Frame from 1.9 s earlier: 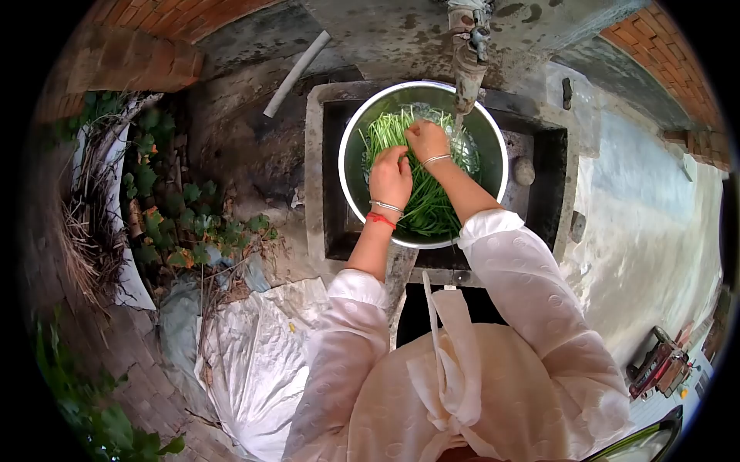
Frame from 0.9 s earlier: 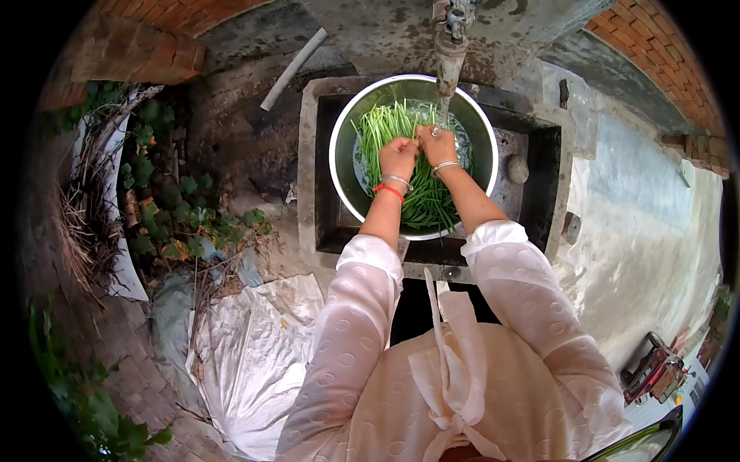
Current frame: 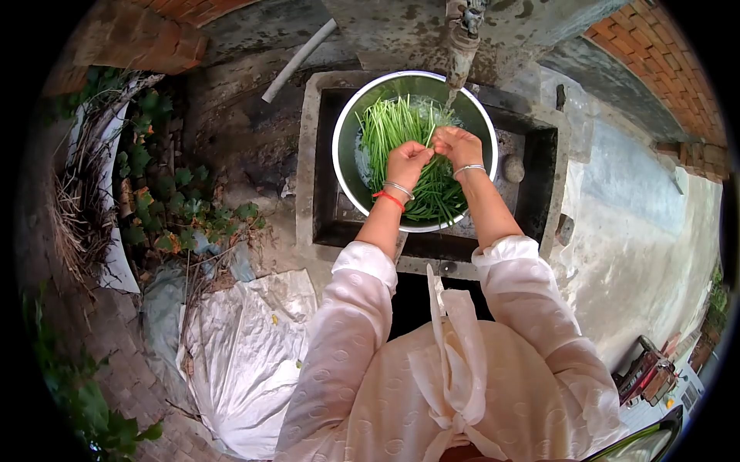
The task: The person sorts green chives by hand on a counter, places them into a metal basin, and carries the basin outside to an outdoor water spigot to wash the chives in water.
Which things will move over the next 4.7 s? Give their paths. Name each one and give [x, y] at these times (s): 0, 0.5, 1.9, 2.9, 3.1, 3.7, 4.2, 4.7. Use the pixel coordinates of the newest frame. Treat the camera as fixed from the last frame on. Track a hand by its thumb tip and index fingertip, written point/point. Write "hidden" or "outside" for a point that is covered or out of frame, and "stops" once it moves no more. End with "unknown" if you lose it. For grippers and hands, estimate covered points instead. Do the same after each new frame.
left hand: [431, 151]/[430, 154] [394, 138]/[395, 135] [393, 135]/[389, 135] [389, 121]/[377, 122] [390, 113]/[367, 100] [374, 107]/[385, 98] [396, 124]/[401, 123] [388, 157]/[359, 157]
right hand: [439, 130]/[439, 131] [397, 111]/[406, 106] [448, 118]/[447, 117] [423, 121]/[434, 117] [428, 100]/[438, 107] [387, 120]/[391, 105] [406, 119]/[405, 112] [438, 142]/[463, 129]

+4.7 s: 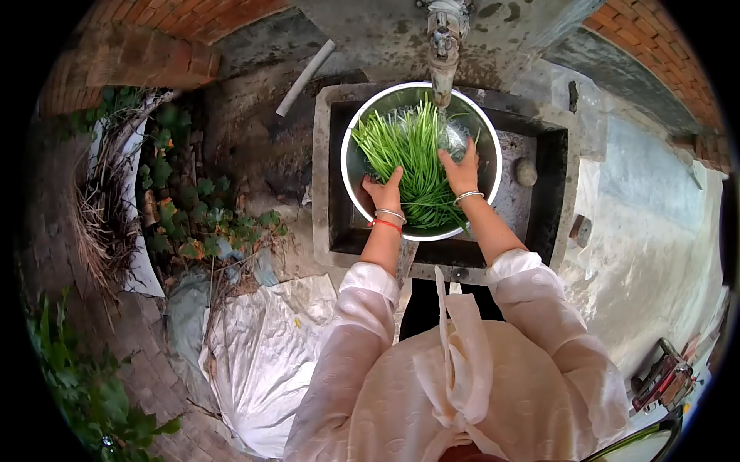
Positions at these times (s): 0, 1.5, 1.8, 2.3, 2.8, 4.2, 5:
left hand: [394, 169]/[368, 169] [399, 165]/[383, 151] [390, 146]/[385, 149] [420, 158]/[406, 143] [391, 156]/[382, 153] [420, 156]/[397, 134] [364, 139]/[389, 131]
right hand: [442, 153]/[468, 138] [422, 161]/[422, 149] [387, 129]/[392, 122] [414, 135]/[414, 145] [445, 141]/[463, 138] [424, 150]/[432, 125] [370, 149]/[394, 141]

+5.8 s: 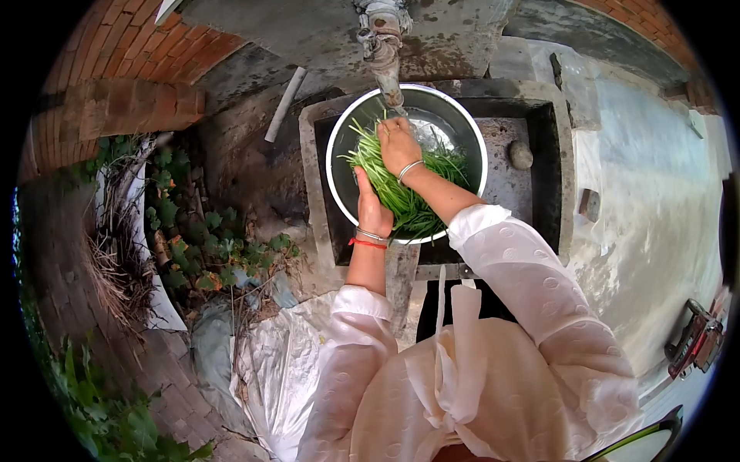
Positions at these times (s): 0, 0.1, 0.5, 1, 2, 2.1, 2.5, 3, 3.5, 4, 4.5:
bunch of green chives: [397, 182] [397, 178] [406, 166] [405, 168] [322, 177] [354, 161] [399, 163] [403, 162] [405, 175] [417, 175] [403, 162]
left hand: [354, 169]/[375, 157] [347, 156]/[361, 153] [391, 155]/[370, 138] [387, 176]/[358, 162] [320, 157]/[261, 121] [358, 151]/[320, 128] [393, 166]/[361, 151] [378, 170]/[357, 156] [351, 158]/[374, 146] [365, 151]/[393, 141] [392, 158]/[369, 143]
right hand: [377, 128]/[382, 121] [391, 119]/[400, 117] [402, 144]/[409, 121] [413, 131]/[430, 125] [278, 142]/[282, 125] [337, 140]/[338, 117] [401, 144]/[401, 114] [416, 127]/[418, 120] [371, 165]/[382, 146] [390, 151]/[399, 138] [399, 154]/[397, 126]

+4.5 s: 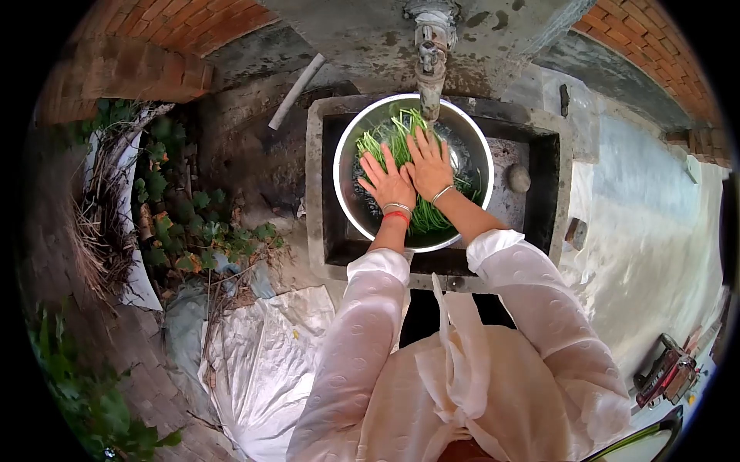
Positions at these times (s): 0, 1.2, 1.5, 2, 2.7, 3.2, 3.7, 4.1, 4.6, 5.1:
bunch of green chives: [413, 171] [384, 184] [363, 205] [394, 193] [401, 191] [404, 183] [411, 180] stops
left hand: [402, 166]/[381, 147] [416, 210]/[349, 171] [382, 214]/[345, 178] [345, 203]/[352, 178] [392, 193]/[386, 169] [379, 180]/[372, 167] [405, 176]/[377, 157] [404, 159]/[376, 158] [406, 162]/[401, 153] [400, 161]/[399, 153]
right hand: [409, 162]/[412, 135] [407, 180]/[383, 137] [407, 215]/[380, 139] [424, 152]/[410, 138] [408, 165]/[407, 156] [432, 144]/[423, 146] [411, 154]/[419, 145] [412, 160]/[417, 154] [410, 150]/[414, 147] [425, 148]/[430, 138]

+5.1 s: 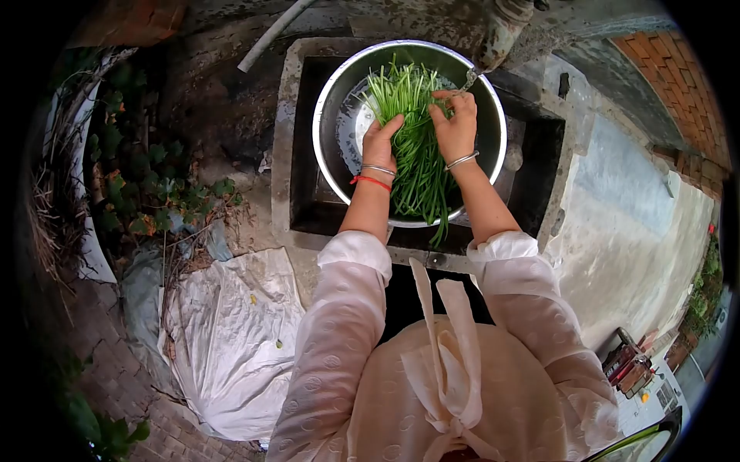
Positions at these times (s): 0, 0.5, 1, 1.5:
bunch of green chives: [414, 144] [424, 147] [433, 149] [432, 146]
left hand: [399, 118]/[397, 108] [405, 117]/[413, 115] [428, 133]/[416, 124] [429, 136]/[416, 124]
right hand: [433, 106]/[442, 95] [437, 105]/[436, 110] [454, 97]/[450, 103] [436, 91]/[442, 110]

